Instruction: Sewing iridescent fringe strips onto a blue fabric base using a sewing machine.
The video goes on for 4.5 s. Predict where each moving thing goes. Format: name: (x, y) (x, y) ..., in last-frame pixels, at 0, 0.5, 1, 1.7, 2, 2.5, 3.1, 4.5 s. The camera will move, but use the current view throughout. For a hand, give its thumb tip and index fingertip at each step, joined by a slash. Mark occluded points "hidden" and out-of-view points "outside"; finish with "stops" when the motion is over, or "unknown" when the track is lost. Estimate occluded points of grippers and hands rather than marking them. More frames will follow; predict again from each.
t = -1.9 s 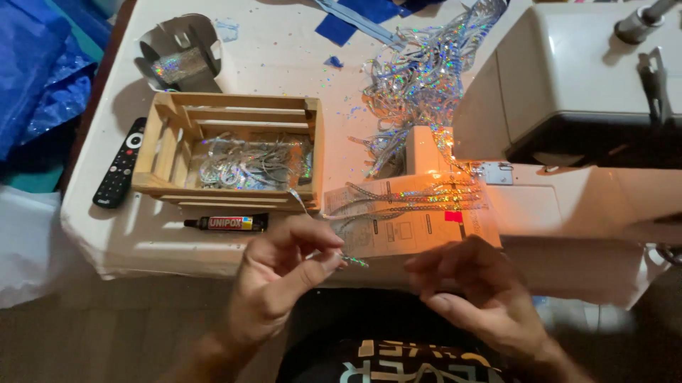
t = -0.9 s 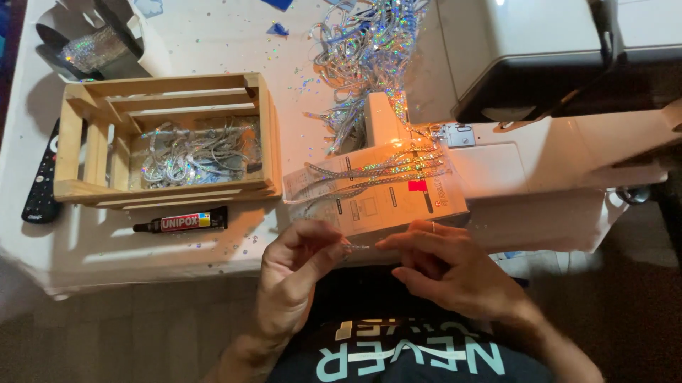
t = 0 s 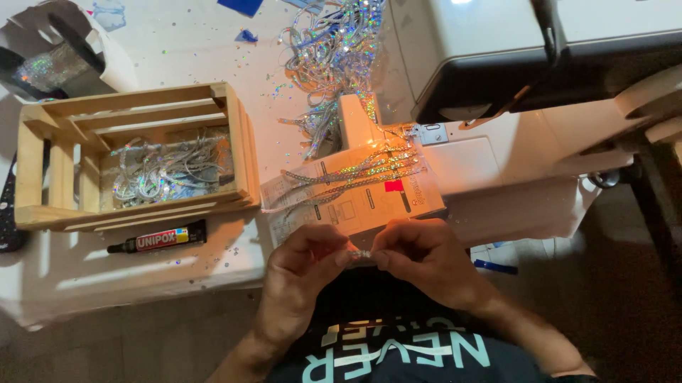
iridescent silver sequin strip: (352, 254) (382, 205) (393, 181) (392, 182) (391, 181) (391, 179) (342, 195) (347, 190)
left hand: (347, 256)/(342, 241) (374, 213)/(385, 196) (385, 193)/(397, 195) (381, 192)/(400, 190) (385, 192)/(400, 191) (389, 195)/(393, 194) (282, 201)/(288, 199) (182, 143)/(172, 154)
right hand: (374, 256)/(375, 259) (437, 195)/(438, 198) (432, 190)/(431, 177) (425, 193)/(432, 178) (427, 189)/(436, 174) (426, 193)/(433, 177) (425, 186)/(435, 176) (499, 155)/(499, 165)

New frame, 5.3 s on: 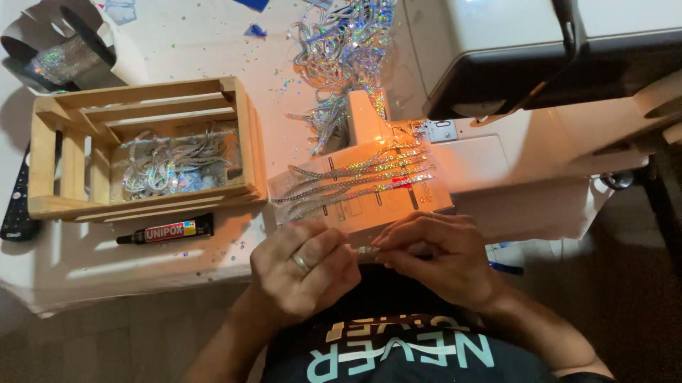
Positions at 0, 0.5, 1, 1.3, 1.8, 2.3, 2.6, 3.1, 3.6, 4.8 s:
iridescent silver sequin strip: (360, 250) (376, 256) (384, 252) (385, 250) (399, 230) (405, 190) (406, 188) (408, 187) (410, 185) (361, 201)
left hand: (356, 252)/(349, 249) (392, 259)/(393, 255) (388, 249)/(386, 256) (388, 249)/(384, 255) (403, 234)/(404, 234) (411, 203)/(419, 194) (407, 198)/(410, 206) (407, 202)/(412, 203) (406, 201)/(410, 200) (148, 151)/(154, 151)
right hand: (377, 258)/(381, 248) (397, 260)/(400, 253) (420, 261)/(420, 230) (418, 253)/(423, 227) (437, 226)/(462, 220) (444, 193)/(461, 176) (441, 194)/(457, 175) (442, 189)/(458, 172) (433, 186)/(450, 180) (464, 169)/(485, 172)

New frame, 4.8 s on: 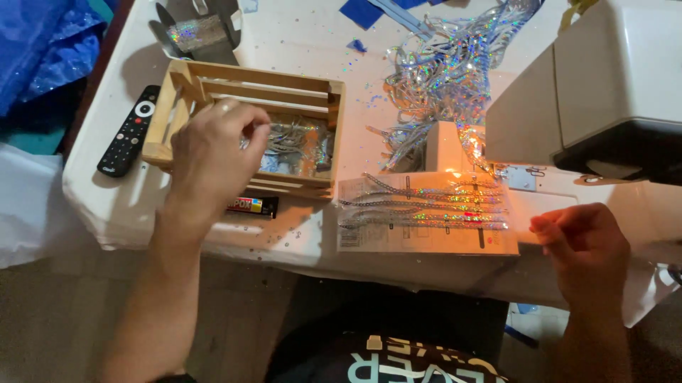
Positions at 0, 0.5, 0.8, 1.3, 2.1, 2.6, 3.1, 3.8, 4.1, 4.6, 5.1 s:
iridescent silver sequin strip: hidden hidden hidden (256, 120) (416, 241) (426, 248) (433, 247) (456, 254) (455, 255) (445, 255) (451, 261)
left hand: (262, 127)/(267, 128) (278, 135)/(278, 137) (285, 137)/(273, 135) (265, 116)/(265, 118) (424, 253)/(428, 251) (434, 258)/(442, 257) (457, 240)/(461, 246) (471, 257)/(471, 260) (477, 256)/(475, 260) (479, 257)/(479, 260) (498, 264)/(493, 266)
right hand: (538, 219)/(560, 227) (572, 214)/(581, 222) (572, 214)/(582, 224) (571, 215)/(580, 223) (480, 253)/(492, 236) (475, 243)/(504, 236) (486, 243)/(521, 241) (492, 264)/(522, 255) (483, 265)/(519, 255) (505, 277)/(503, 266) (501, 268)/(500, 265)

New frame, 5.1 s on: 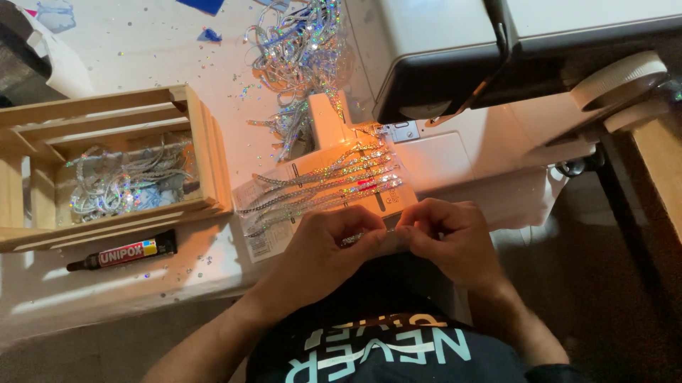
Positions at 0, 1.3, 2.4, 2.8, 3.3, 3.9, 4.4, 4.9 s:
iridescent silver sequin strip: (364, 235) (382, 194) (323, 215) stops
iridescent silver sequin strip: hidden hidden hidden hidden hidden (106, 150) (64, 164) (354, 260)
left hand: (387, 232)/(387, 234) (376, 213)/(378, 215) (235, 220)/(238, 206) (95, 169)/(99, 173) (159, 164)/(142, 166) (99, 155)/(103, 154) (27, 207)/(23, 204) (343, 268)/(341, 275)
right hand: (401, 230)/(401, 227) (409, 193)/(415, 186) (406, 190)/(416, 193) (453, 161)/(454, 171) (468, 152)/(462, 167) (465, 157)/(461, 170) (465, 178)/(465, 184) (381, 253)/(413, 233)

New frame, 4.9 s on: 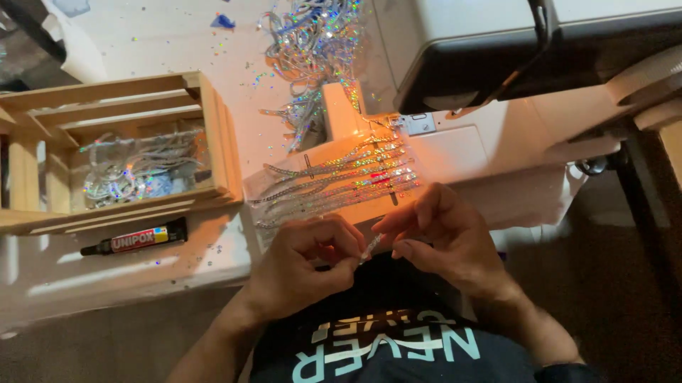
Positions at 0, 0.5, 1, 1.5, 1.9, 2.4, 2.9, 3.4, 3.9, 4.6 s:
iridescent silver sequin strip: (364, 253) (374, 256) (394, 211) (405, 200) (405, 200) (403, 201) (393, 199) (339, 211) stops
left hand: (355, 262)/(353, 268) (368, 263)/(367, 268) (387, 223)/(393, 212) (390, 209)/(396, 208) (393, 206)/(392, 213) (386, 211)/(398, 208) (379, 212)/(379, 210) (289, 210)/(286, 207) (130, 215)/(127, 212) (179, 161)/(168, 153)
right hand: (394, 248)/(427, 228) (396, 245)/(436, 226) (434, 204)/(480, 201) (425, 197)/(461, 188) (424, 193)/(456, 187) (419, 193)/(450, 188) (417, 192)/(446, 189) (417, 194)/(454, 191) (430, 184)/(464, 185) (477, 154)/(496, 163)

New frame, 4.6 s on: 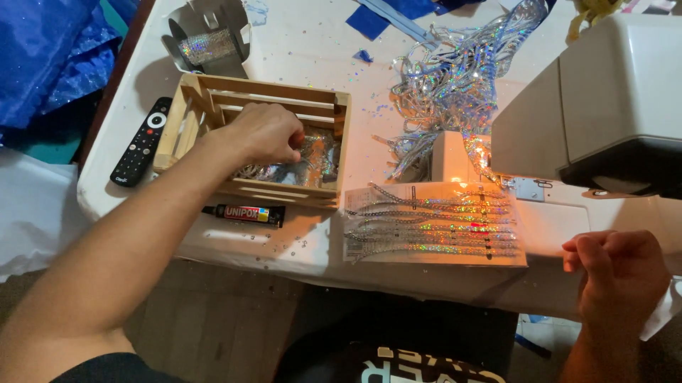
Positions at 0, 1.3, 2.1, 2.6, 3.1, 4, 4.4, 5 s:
iridescent silver sequin strip: hidden (230, 108) (478, 292) (483, 295) (481, 292) (488, 293) (494, 289) (509, 262)
left hand: (298, 158)/(292, 149) (212, 77)/(210, 70) (493, 299)/(492, 302) (496, 301)/(496, 304) (499, 299)/(497, 300) (499, 299)/(496, 301) (503, 291)/(499, 289) (492, 270)/(489, 274)
right hand: (583, 234)/(604, 250) (571, 235)/(597, 250) (519, 301)/(564, 305) (508, 298)/(558, 302) (512, 299)/(561, 303) (507, 308)/(511, 289) (520, 294)/(523, 294) (519, 265)/(530, 269)

